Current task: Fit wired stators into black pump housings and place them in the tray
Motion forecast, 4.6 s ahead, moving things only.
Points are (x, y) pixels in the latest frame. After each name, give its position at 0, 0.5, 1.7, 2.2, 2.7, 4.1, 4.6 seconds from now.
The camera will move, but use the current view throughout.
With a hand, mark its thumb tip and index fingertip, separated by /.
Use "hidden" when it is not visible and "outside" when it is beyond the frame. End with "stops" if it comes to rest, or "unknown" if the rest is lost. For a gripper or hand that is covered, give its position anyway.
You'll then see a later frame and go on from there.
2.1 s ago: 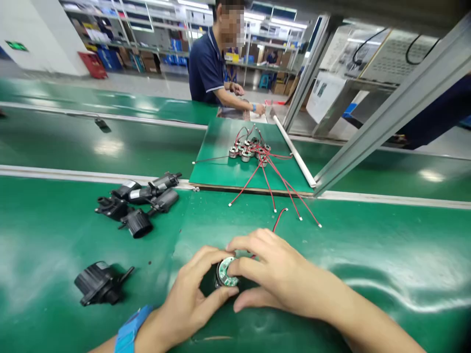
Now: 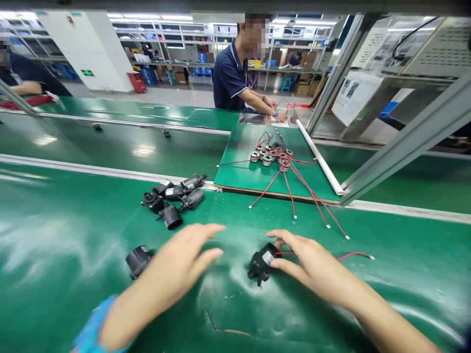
black pump housing: (263, 263) (286, 276) stops
black pump housing: (139, 261) hidden (246, 267) (247, 275) (249, 276) (279, 239) (291, 258)
black pump housing: (192, 200) (192, 200) (192, 200) (192, 200) (192, 200) (192, 200) (198, 208)
wired stator with green board: hidden hidden (254, 187) (255, 267) (255, 269) hidden hidden
right hand: (272, 263)/(265, 243) (294, 208)/(295, 208) (257, 195)/(256, 180) (242, 294)/(262, 261) (249, 292)/(263, 265) (319, 217)/(327, 211) (301, 190)/(303, 192)

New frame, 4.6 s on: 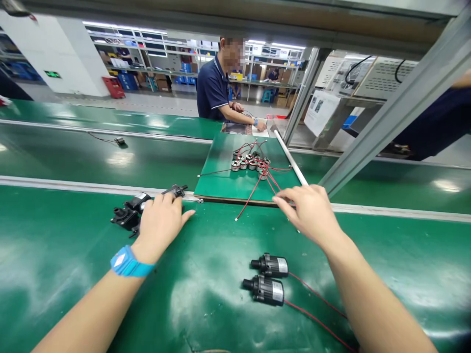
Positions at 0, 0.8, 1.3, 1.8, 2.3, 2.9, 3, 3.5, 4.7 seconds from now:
black pump housing: (265, 289) (265, 289) (265, 289) (265, 289) (265, 289) (265, 289) (265, 289) (265, 289) (242, 274)
black pump housing: (177, 221) (188, 236) (189, 231) (232, 291) (229, 286) (229, 287) (230, 284) (227, 240) (276, 263)
wired stator with green board: hidden hidden (229, 168) (237, 275) (234, 276) (233, 278) (233, 278) hidden hidden
left hand: (196, 211)/(187, 204) (201, 254)/(193, 247) (194, 235)/(190, 222) (244, 299)/(243, 264) (237, 298)/(223, 254) (233, 298)/(228, 274) (230, 295)/(233, 281) (236, 244)/(239, 233) (235, 291)/(242, 269)
right hand: (276, 199)/(278, 200) (234, 163)/(235, 161) (234, 177)/(240, 165) (245, 305)/(237, 264) (241, 291)/(228, 268) (238, 301)/(229, 273) (236, 297)/(228, 273) (262, 233)/(256, 231) (277, 281)/(279, 265)

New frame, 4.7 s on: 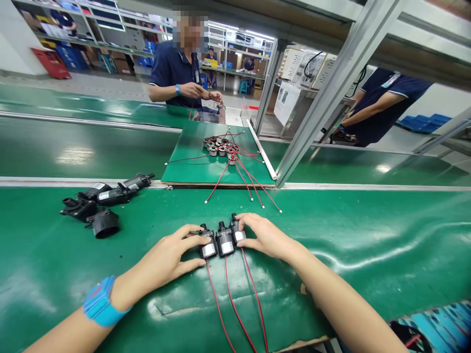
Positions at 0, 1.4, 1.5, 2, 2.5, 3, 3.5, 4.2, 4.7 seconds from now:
black pump housing: (208, 244) hidden hidden outside outside outside stops
left hand: (202, 260)/(210, 242) outside outside unknown

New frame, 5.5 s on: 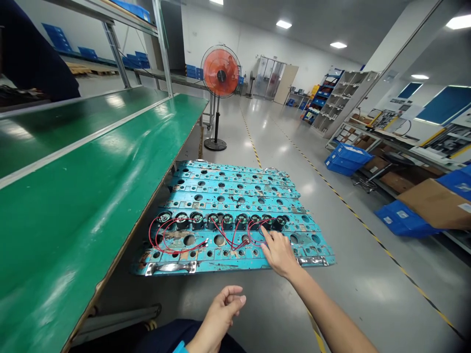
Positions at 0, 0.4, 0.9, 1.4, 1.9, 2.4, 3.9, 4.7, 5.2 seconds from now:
bunch of red pump wires: (232, 243) (232, 243) (232, 243) (232, 243) (232, 243) (215, 240) (211, 242) (220, 245) (220, 245)
left hand: (246, 295)/(241, 291) (246, 296)/(240, 292) (248, 298)/(242, 294) (245, 294)/(239, 291) (237, 261)/(224, 251) (211, 234)/(212, 234) (208, 262)/(216, 255) (192, 322)/(206, 314) (185, 333)/(196, 326)
right hand: (262, 244)/(261, 227) (270, 241)/(268, 235) (272, 254)/(265, 245) (259, 240)/(254, 241) (259, 247)/(255, 240) (246, 255)/(241, 250) (222, 258)/(221, 245) (246, 273)/(245, 269) (258, 241)/(253, 240)

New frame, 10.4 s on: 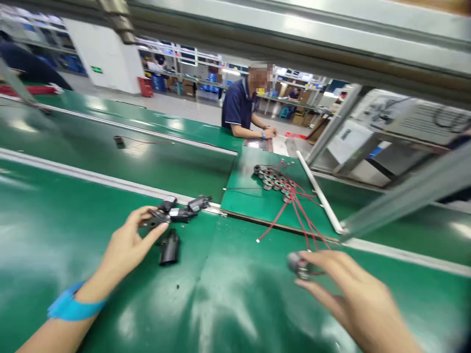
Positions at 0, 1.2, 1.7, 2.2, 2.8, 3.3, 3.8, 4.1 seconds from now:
black pump housing: (153, 220) (279, 309) (282, 322) (278, 321) (275, 322) (272, 308) (286, 320) (286, 320)
black pump housing: (170, 248) (170, 248) (170, 248) (170, 248) (170, 248) (170, 248) (177, 246) (244, 269)
wired stator with green board: hidden (306, 279) (297, 324) (290, 316) (277, 313) hidden hidden hidden
left hand: (169, 225)/(159, 211) (274, 321)/(271, 288) (281, 338)/(282, 286) (277, 336)/(275, 291) (276, 339)/(286, 337) (267, 306)/(282, 294) (176, 247)/(185, 243) (243, 275)/(258, 262)

